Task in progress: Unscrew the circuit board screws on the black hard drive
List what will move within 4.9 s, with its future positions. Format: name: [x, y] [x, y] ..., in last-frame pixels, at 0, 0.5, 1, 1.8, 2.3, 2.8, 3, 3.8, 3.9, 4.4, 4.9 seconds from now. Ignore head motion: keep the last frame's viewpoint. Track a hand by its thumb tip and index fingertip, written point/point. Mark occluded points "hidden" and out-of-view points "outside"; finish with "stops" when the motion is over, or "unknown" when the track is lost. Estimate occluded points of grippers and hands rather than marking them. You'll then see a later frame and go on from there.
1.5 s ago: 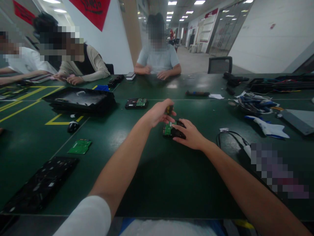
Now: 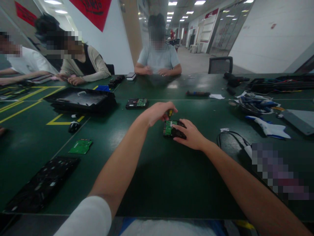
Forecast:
left hand: [174, 106]/[176, 112] [175, 106]/[175, 112] [177, 105]/[177, 111] [172, 102]/[174, 111] [170, 102]/[173, 111] [171, 102]/[173, 109] [173, 102]/[174, 109] [172, 103]/[172, 108] [172, 102]/[174, 109] stops

